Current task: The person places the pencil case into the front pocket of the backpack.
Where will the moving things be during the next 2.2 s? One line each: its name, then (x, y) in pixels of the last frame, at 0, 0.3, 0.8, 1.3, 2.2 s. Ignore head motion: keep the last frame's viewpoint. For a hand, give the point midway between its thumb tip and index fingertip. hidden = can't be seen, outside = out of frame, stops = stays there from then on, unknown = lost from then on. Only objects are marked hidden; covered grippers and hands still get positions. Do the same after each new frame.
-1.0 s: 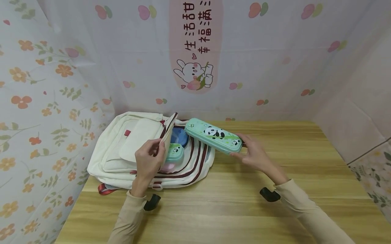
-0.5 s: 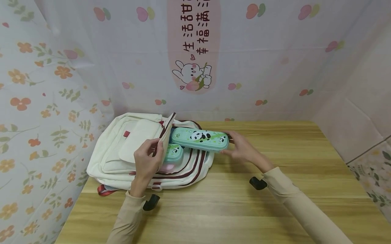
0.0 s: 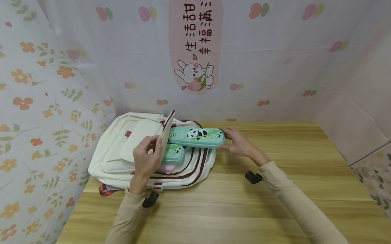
mint green panda pencil case: (195, 137) (192, 135) (187, 136) (182, 137) (180, 135)
left hand: (162, 139) (163, 137) (168, 139) (170, 140) (171, 142)
right hand: (220, 138) (216, 134) (210, 137) (204, 139) (188, 136)

